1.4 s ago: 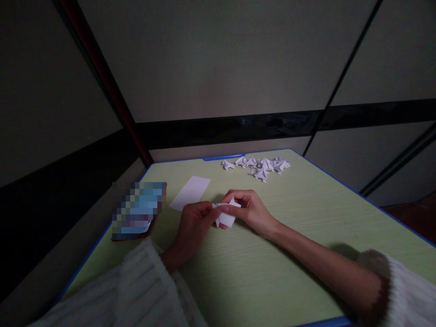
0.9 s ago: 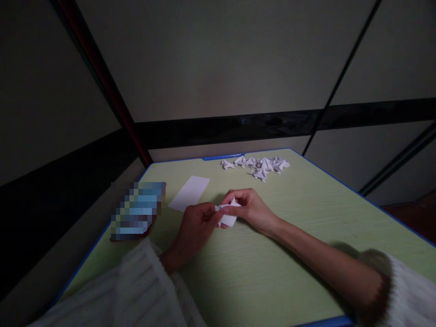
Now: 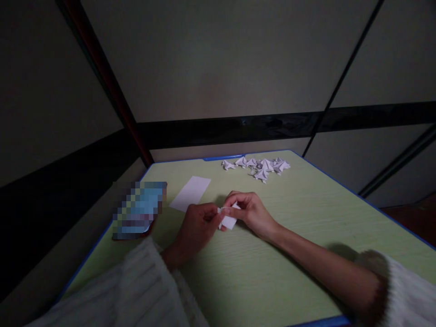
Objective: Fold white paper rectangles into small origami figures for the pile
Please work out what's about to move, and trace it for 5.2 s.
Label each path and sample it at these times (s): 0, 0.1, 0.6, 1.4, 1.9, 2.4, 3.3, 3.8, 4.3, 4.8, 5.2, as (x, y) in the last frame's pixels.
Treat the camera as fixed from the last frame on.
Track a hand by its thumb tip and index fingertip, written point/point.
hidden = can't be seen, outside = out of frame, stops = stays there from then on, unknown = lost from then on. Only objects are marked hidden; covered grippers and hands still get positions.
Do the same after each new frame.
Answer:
white origami figure: (229, 218) (230, 220) (232, 220) (226, 220) (224, 203) (225, 199) (224, 205) (224, 210) (224, 210) (221, 210) (218, 210)
left hand: (227, 215)/(223, 226) (227, 216)/(223, 227) (229, 216)/(222, 228) (227, 208)/(221, 221) (217, 200)/(217, 207) (227, 209)/(224, 213) (218, 200)/(218, 200) (217, 201)/(219, 205) (218, 200)/(222, 205) (216, 201)/(219, 206) (213, 200)/(216, 206)
right hand: (222, 210)/(226, 212) (222, 213)/(225, 215) (226, 200)/(228, 209) (223, 211)/(236, 217) (217, 220)/(224, 207) (225, 199)/(230, 198) (223, 205)/(227, 200) (226, 206)/(222, 204) (228, 205)/(223, 206) (226, 207)/(220, 209) (224, 211)/(221, 209)

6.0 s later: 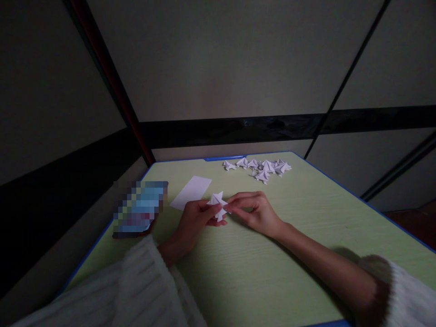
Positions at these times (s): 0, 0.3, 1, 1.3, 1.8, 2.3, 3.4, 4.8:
white origami figure: (218, 205) (218, 205) (228, 221) (229, 220) (223, 210) (222, 208) (221, 211) (227, 221)
left hand: (224, 206)/(225, 210) (225, 205)/(225, 210) (232, 218)/(232, 229) (232, 217)/(231, 224) (229, 210)/(223, 216) (228, 209)/(222, 215) (231, 219)/(228, 217) (236, 233)/(237, 229)
right hand: (229, 209)/(222, 214) (226, 214)/(223, 219) (225, 208)/(234, 219) (222, 206)/(231, 216) (227, 208)/(230, 212) (225, 208)/(234, 218) (222, 213)/(233, 215) (227, 201)/(235, 221)

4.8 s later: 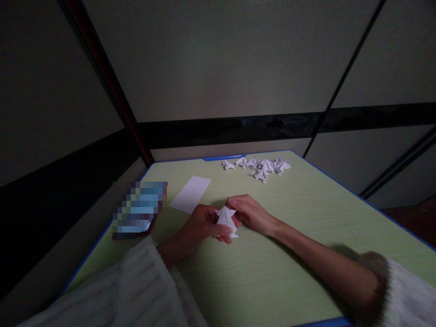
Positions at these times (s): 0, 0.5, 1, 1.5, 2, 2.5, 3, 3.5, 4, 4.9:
white origami figure: (227, 221) (222, 215) (219, 208) (219, 207) (218, 207) (221, 205) (222, 211) (223, 215) (223, 215) (222, 211)
left hand: (236, 233)/(236, 229) (232, 223)/(230, 220) (230, 217)/(226, 213) (230, 215)/(223, 205) (232, 217)/(223, 206) (225, 208)/(222, 200) (217, 200)/(213, 213) (220, 202)/(214, 214) (220, 202)/(215, 215) (211, 193)/(217, 203)
right hand: (227, 201)/(234, 220) (223, 210)/(229, 218) (222, 206)/(224, 218) (222, 207)/(228, 218) (222, 209)/(229, 217) (225, 206)/(233, 215) (217, 223)/(230, 225) (217, 228)/(224, 232) (219, 223)/(225, 231) (220, 220)/(224, 228)

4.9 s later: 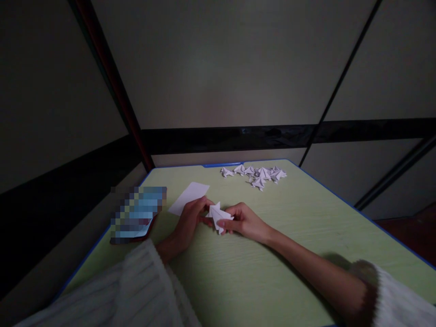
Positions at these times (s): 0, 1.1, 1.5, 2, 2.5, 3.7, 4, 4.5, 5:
white origami figure: (219, 217) (225, 213) (226, 218) (226, 215) (226, 218) (224, 227) (223, 226) (224, 222) (225, 211)
left hand: (209, 199)/(215, 209) (219, 210)/(221, 211) (221, 217)/(227, 204) (220, 215)/(225, 203) (221, 216)/(224, 208) (222, 214)/(217, 221) (221, 215)/(218, 220) (218, 210)/(221, 217) (218, 209)/(218, 201)
right hand: (217, 226)/(220, 233) (222, 219)/(225, 228) (222, 224)/(227, 232) (222, 221)/(229, 231) (222, 224)/(230, 231) (226, 234)/(235, 239) (227, 231)/(234, 237) (227, 229)/(234, 235) (223, 219)/(226, 229)

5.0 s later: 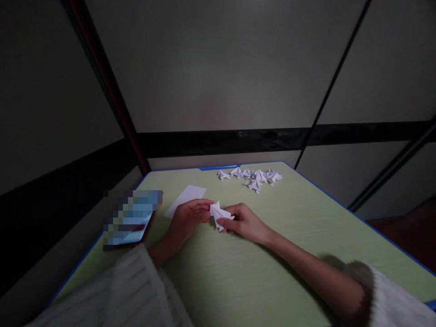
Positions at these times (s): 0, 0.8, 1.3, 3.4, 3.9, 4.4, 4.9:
white origami figure: (219, 214) (229, 202) (232, 196) (239, 182) stops
white paper rectangle: (185, 198) (185, 198) (185, 198) (209, 196) (215, 206) (212, 224) (208, 216)
left hand: (213, 212)/(213, 204) (209, 210)/(209, 205) (209, 210)/(210, 206) (193, 204)/(197, 208) (209, 211)/(210, 212) (205, 207)/(204, 210) (207, 211)/(205, 215)
right hand: (218, 223)/(221, 232) (234, 200)/(235, 204) (239, 207)/(233, 200) (230, 215)/(229, 215) (225, 203)/(231, 211) (226, 206)/(228, 212) (222, 220)/(226, 222)

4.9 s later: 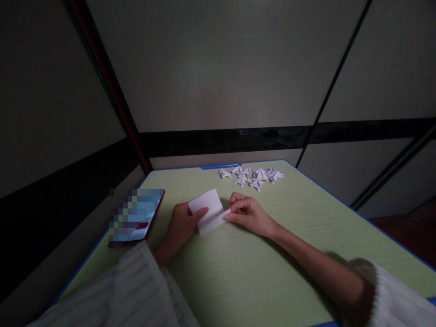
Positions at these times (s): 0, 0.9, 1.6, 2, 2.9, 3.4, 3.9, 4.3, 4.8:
white paper rectangle: (210, 213) (221, 212) (218, 216) (221, 223) (222, 219) (217, 216) (218, 209) (219, 205) (221, 204)
left hand: (208, 209)/(207, 214) (215, 208)/(217, 213) (213, 210)/(204, 223) (215, 214)/(207, 227) (220, 220)/(218, 224) (206, 202)/(207, 214) (212, 206)/(211, 219) (215, 209)/(213, 220) (213, 208)/(214, 214)
right hand: (224, 218)/(228, 220) (226, 206)/(236, 207) (225, 210)/(230, 202) (221, 212)/(224, 221) (224, 212)/(229, 221) (220, 214)/(234, 223) (223, 207)/(236, 218) (224, 204)/(236, 215) (226, 206)/(234, 215)

